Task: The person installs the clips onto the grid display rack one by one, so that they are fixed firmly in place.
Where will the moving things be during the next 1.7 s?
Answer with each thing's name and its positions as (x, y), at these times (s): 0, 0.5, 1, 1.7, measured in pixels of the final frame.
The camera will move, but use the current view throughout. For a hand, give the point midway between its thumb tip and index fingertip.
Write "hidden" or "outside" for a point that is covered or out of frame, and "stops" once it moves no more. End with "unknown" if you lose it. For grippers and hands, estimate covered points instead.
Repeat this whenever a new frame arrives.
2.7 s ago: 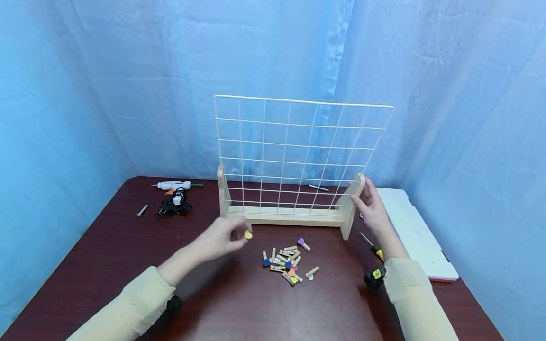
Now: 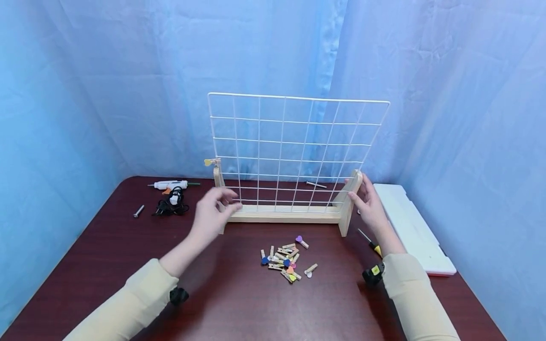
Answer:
navy heart wooden clip: (264, 258) (265, 259) (264, 259) (246, 214)
left hand: (244, 199) (271, 258) (272, 261) (255, 215)

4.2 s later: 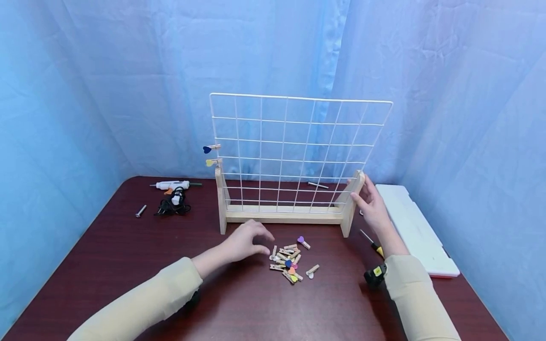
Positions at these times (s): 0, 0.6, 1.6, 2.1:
white heart wooden clip: (273, 253) (274, 253) (267, 252) (260, 232)
left hand: (277, 244) (279, 256) (270, 248) (267, 229)

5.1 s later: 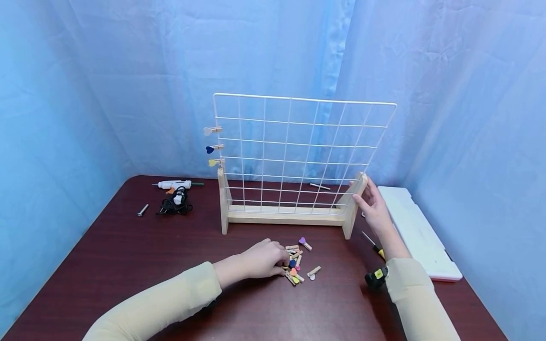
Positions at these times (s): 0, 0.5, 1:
yellow heart wooden clip: (282, 268) (274, 260) (252, 221)
left hand: (289, 269) (282, 261) (262, 222)

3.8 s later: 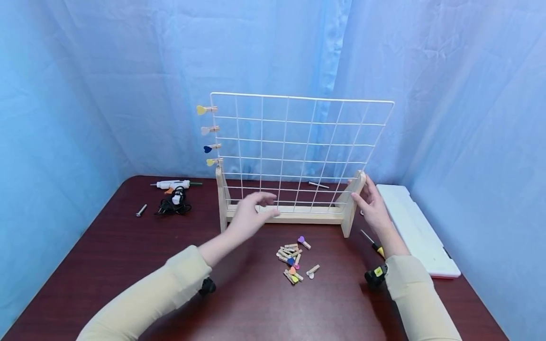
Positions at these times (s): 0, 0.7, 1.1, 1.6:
purple heart wooden clip: (304, 242) (304, 242) (306, 241) (290, 208)
left hand: (283, 203) (308, 238) (307, 238) (298, 211)

